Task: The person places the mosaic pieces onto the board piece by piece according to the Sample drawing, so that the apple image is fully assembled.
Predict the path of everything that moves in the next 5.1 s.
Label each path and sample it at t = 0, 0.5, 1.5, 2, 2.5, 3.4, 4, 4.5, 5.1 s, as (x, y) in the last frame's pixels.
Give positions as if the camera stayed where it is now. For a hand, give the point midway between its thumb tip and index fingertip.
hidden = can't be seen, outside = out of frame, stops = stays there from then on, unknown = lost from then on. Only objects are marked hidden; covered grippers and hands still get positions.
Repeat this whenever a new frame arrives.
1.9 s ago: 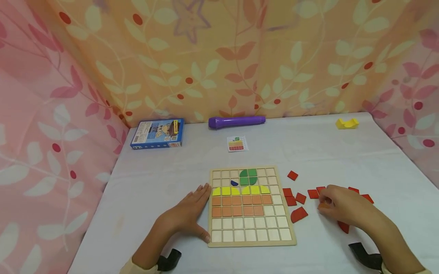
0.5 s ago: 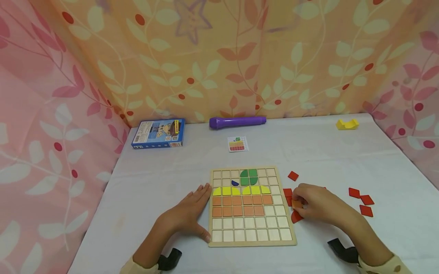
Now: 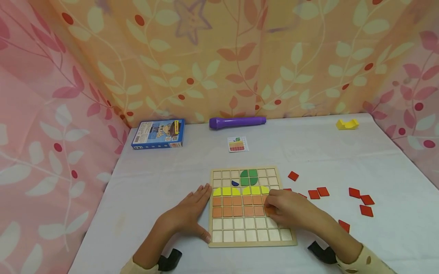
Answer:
red square tile: (294, 177) (294, 177) (291, 176) (270, 185) (230, 222) (217, 224) stops
right hand: (270, 214) (267, 215) (293, 181) (272, 190) (233, 226) (242, 211) (289, 195) stops

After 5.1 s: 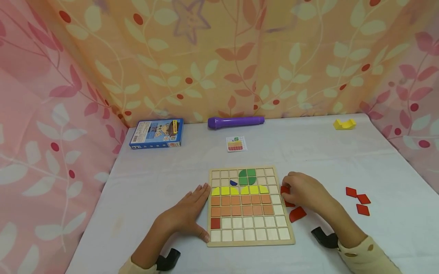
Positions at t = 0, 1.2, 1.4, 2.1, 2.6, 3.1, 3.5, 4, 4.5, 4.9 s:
red square tile: (285, 190) (223, 222) (226, 222) stops
red square tile: (289, 203) (289, 203) (289, 203) (289, 203) (289, 203) (289, 202) (289, 201) (292, 196) (274, 202) (255, 214)
right hand: (284, 196) (223, 224) (226, 226) (224, 229) (225, 231) (268, 209) (288, 205) (291, 203) (276, 207) (257, 218)

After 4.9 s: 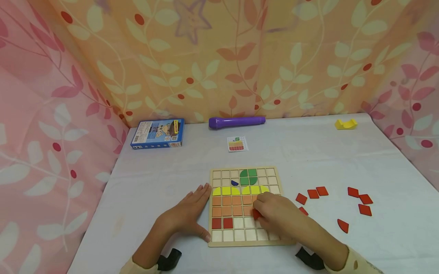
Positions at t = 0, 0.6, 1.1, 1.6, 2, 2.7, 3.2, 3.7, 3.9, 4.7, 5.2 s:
red square tile: (257, 214) (237, 223) stops
red square tile: (301, 199) (301, 199) (301, 199) (301, 197) (301, 197) (298, 197) (294, 199) (265, 220) (254, 223) (250, 222) (250, 222)
right hand: (258, 218) (237, 227) (250, 229) (300, 203) (300, 204) (296, 201) (292, 206) (263, 224) (253, 227) (287, 201) (308, 195)

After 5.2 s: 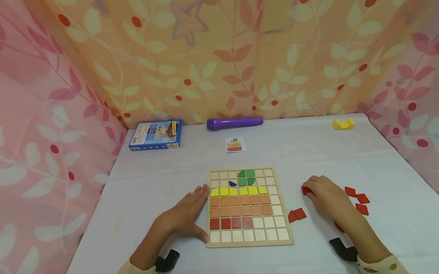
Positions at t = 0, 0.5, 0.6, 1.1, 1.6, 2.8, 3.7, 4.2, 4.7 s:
red square tile: (307, 190) (300, 192) (297, 194) (270, 215) (254, 224) (258, 222) stops
red square tile: (319, 191) (319, 191) (319, 191) (319, 191) (319, 191) hidden (300, 195) (276, 219) (270, 222)
right hand: (306, 195) (299, 196) (294, 198) (268, 218) (253, 231) unknown

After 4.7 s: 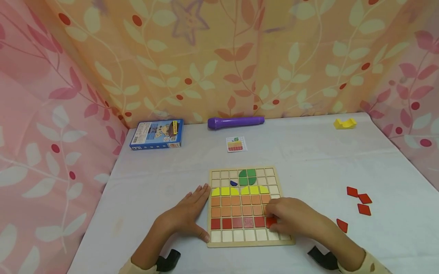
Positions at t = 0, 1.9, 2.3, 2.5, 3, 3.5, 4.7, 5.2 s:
red square tile: (352, 192) (336, 191) (329, 193) stops
red quarter-circle tile: (293, 217) (293, 217) (293, 217) (293, 217) (293, 212) (290, 212) hidden (217, 235)
right hand: (271, 226) (338, 196) (320, 197) (301, 212) (292, 218) (289, 217) (213, 238) (238, 246)

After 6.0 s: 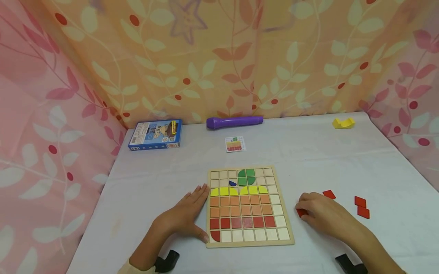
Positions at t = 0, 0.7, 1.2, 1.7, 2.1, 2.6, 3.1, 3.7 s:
red square tile: (329, 195) (329, 195) (329, 195) (329, 195) (329, 195) (328, 197) (327, 195) (307, 200)
red square tile: (302, 212) (276, 223) (230, 235) (228, 236) stops
right hand: (298, 217) (275, 227) (230, 235) (227, 245) (277, 213) (325, 201) (329, 201) (306, 204)

